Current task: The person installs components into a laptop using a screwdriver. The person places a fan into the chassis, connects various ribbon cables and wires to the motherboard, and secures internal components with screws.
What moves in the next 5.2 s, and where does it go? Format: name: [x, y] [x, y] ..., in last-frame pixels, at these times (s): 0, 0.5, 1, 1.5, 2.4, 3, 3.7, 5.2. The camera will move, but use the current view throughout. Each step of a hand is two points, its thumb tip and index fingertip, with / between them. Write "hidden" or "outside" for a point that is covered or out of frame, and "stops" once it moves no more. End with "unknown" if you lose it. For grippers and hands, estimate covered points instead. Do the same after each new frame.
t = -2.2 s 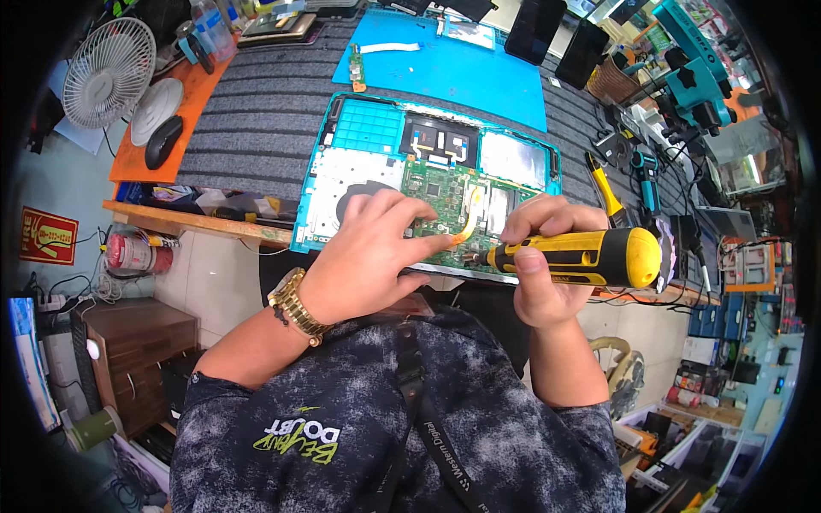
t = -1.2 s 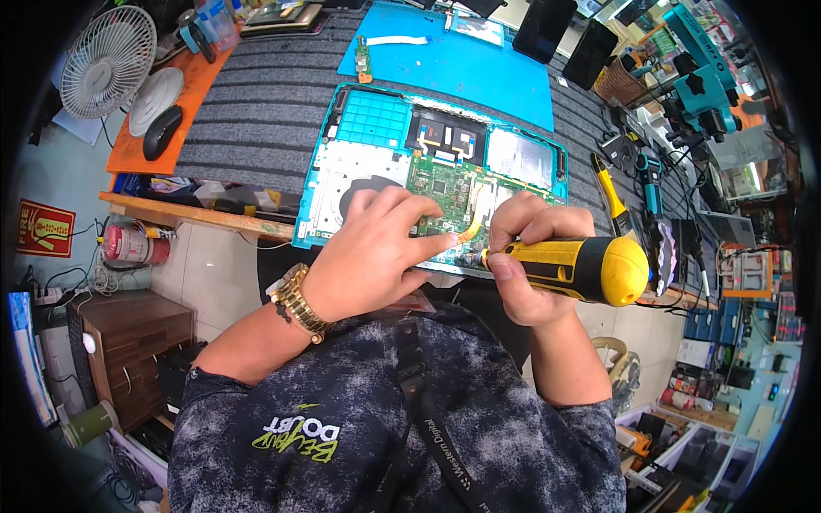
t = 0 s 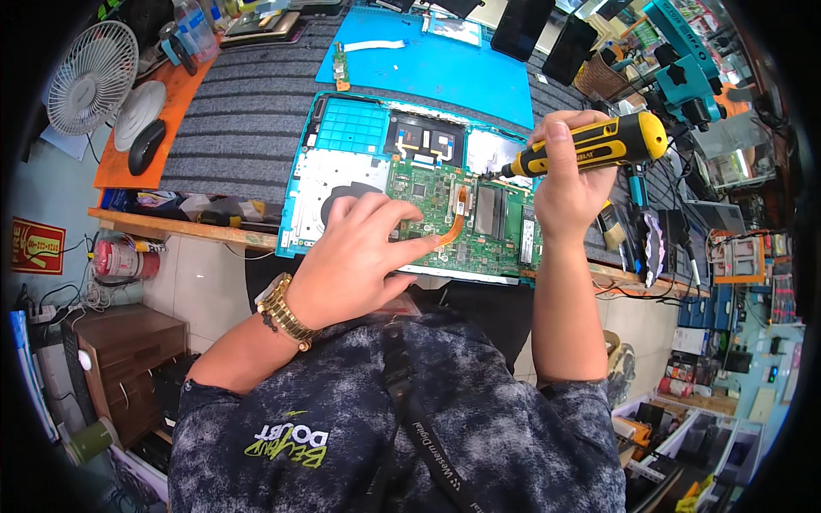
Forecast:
yellow and black electric screwdriver: [588, 145] [576, 141] [558, 123] [571, 124] [533, 112] [566, 148] [551, 169] [564, 193]
right hand: [547, 125]/[569, 123] [528, 120]/[547, 120] [511, 109]/[530, 109] [524, 107]/[539, 107] [472, 109]/[493, 106] [516, 139]/[538, 122] [480, 173]/[518, 149] [490, 197]/[531, 170]

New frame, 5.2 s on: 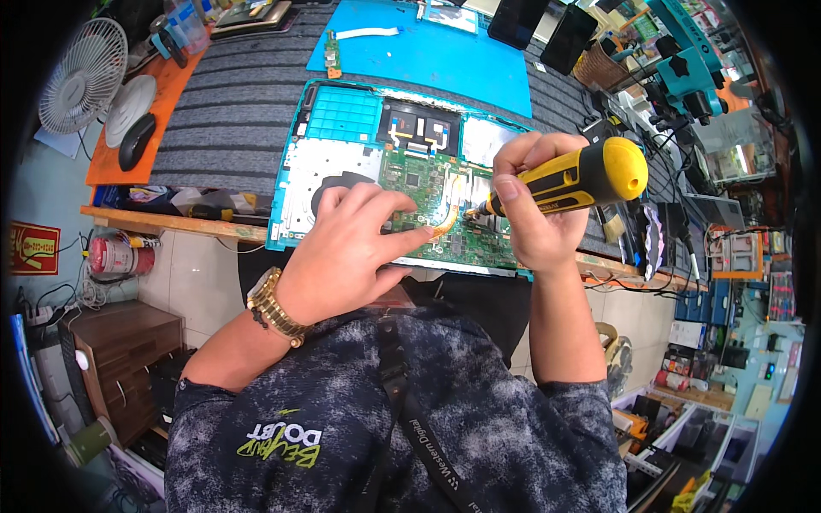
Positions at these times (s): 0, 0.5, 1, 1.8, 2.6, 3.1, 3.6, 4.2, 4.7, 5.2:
yellow and black electric screwdriver: [564, 182] [637, 180] [585, 177] [583, 178] [581, 178] [582, 177] [610, 169] [580, 176] stops
left hand: [394, 271]/[431, 236] [394, 268]/[426, 235] [388, 268]/[419, 233] [395, 226]/[400, 190] [388, 14]/[390, 8] [390, 5]/[383, 3] outside [385, 17]/[377, 16] [381, 16]/[372, 14] [378, 12]/[375, 11]
right hand: [487, 186]/[530, 158] [626, 156]/[621, 137] [562, 189]/[584, 173] [566, 190]/[589, 177] [568, 194]/[590, 183] [571, 191]/[591, 180] [602, 183]/[600, 181] [567, 186]/[583, 182] stops

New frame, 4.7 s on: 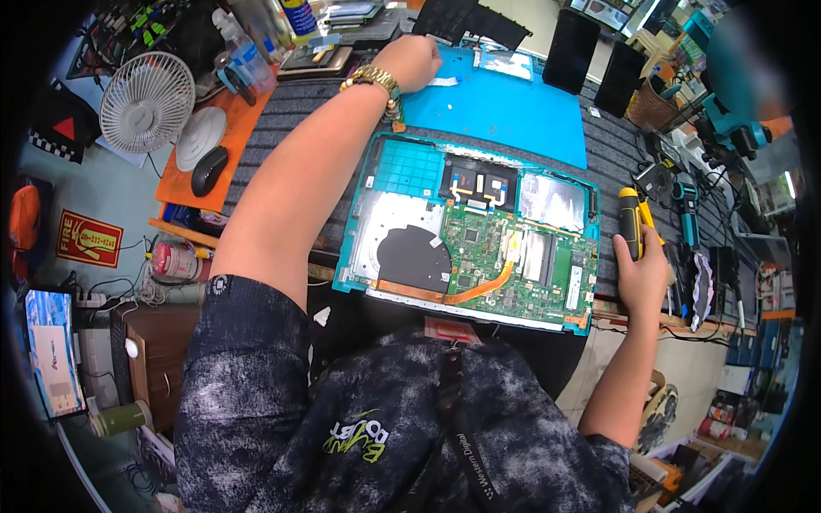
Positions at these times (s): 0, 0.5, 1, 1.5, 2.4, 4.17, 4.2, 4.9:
black laptop cooling fan: [652, 180] [652, 180] [652, 180] [652, 180] [643, 179] [412, 241] stops
left hand: [440, 62]/[431, 59] [436, 58]/[434, 56] [408, 26]/[404, 23] [391, 53]/[387, 50] [390, 90]/[387, 87] [394, 207]/[401, 206] [394, 207]/[400, 206] [395, 213]/[391, 209]
right hand: [619, 236]/[637, 230] [616, 239]/[637, 230] [613, 237]/[635, 233] [612, 238]/[633, 230] [641, 163]/[669, 180] [449, 246]/[443, 203] [456, 242]/[450, 201] [474, 306]/[477, 298]

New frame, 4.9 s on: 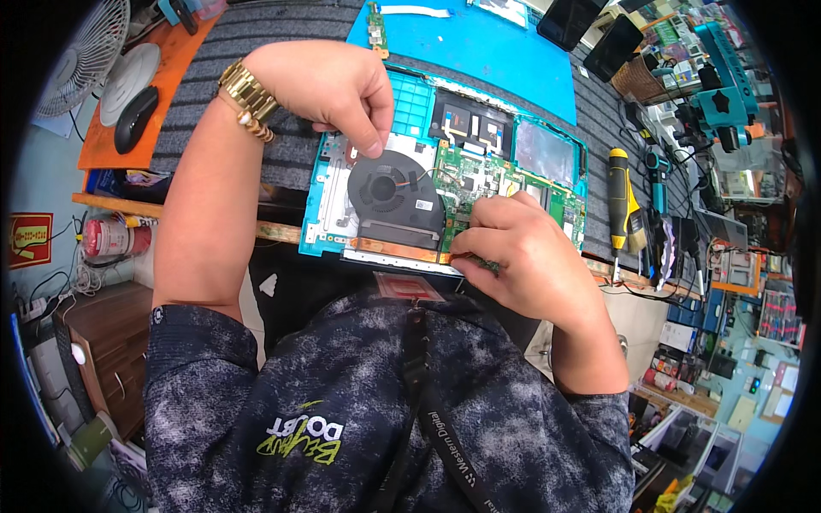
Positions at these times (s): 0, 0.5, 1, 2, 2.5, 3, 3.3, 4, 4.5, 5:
left hand: [373, 154]/[365, 149] [371, 158]/[370, 148] [374, 159]/[375, 146] [367, 158]/[373, 147] [368, 158]/[375, 148] [365, 156]/[372, 145] [365, 157]/[373, 145] [370, 166]/[386, 152] stops

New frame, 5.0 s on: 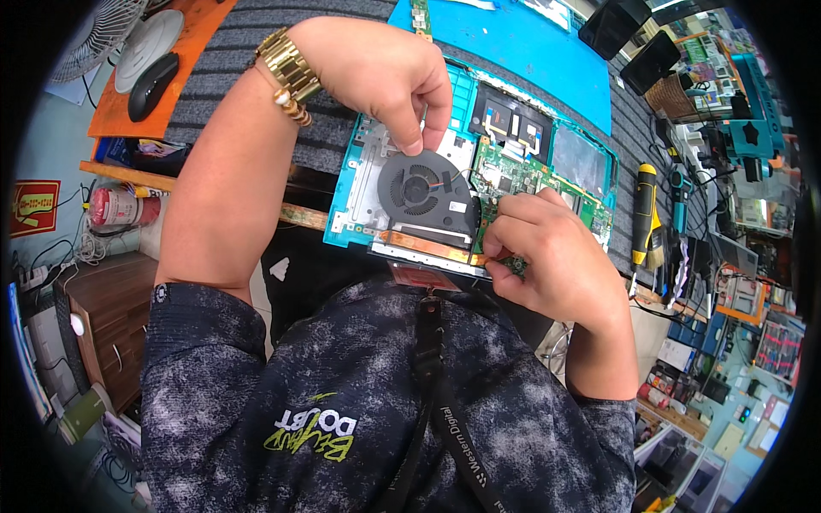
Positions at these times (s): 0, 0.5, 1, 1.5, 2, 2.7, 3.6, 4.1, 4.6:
left hand: [408, 149]/[420, 142] [408, 150]/[423, 143] [408, 151]/[420, 144] [406, 157]/[416, 146] [414, 164]/[432, 153] [417, 163]/[419, 143] [434, 166]/[426, 144] [458, 171]/[445, 154] [456, 176]/[450, 167]
right hand: [502, 268]/[508, 256] [503, 268]/[507, 257] [503, 268]/[504, 254] [503, 269]/[503, 255] [502, 268]/[505, 256] [520, 261]/[521, 247] [522, 242]/[511, 205] [509, 239]/[496, 198] [524, 232]/[508, 197]

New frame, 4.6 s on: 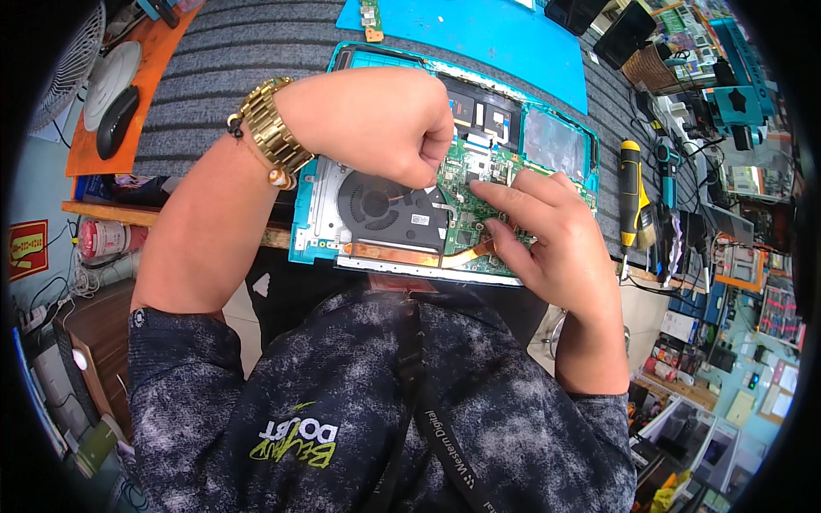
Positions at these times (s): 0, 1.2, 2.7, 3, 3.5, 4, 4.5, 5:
left hand: [420, 176]/[414, 166] [421, 176]/[415, 169] [428, 186]/[421, 182] [424, 184]/[422, 179] [426, 179]/[422, 177] [429, 176]/[423, 176] [432, 180]/[424, 177] [428, 179]/[419, 171]
right hand: [499, 227]/[478, 192] [504, 228]/[473, 200] [504, 222]/[481, 201] [505, 215]/[481, 195] [504, 215]/[481, 195] [507, 216]/[479, 193] [500, 213]/[483, 198] [478, 204]/[464, 200]

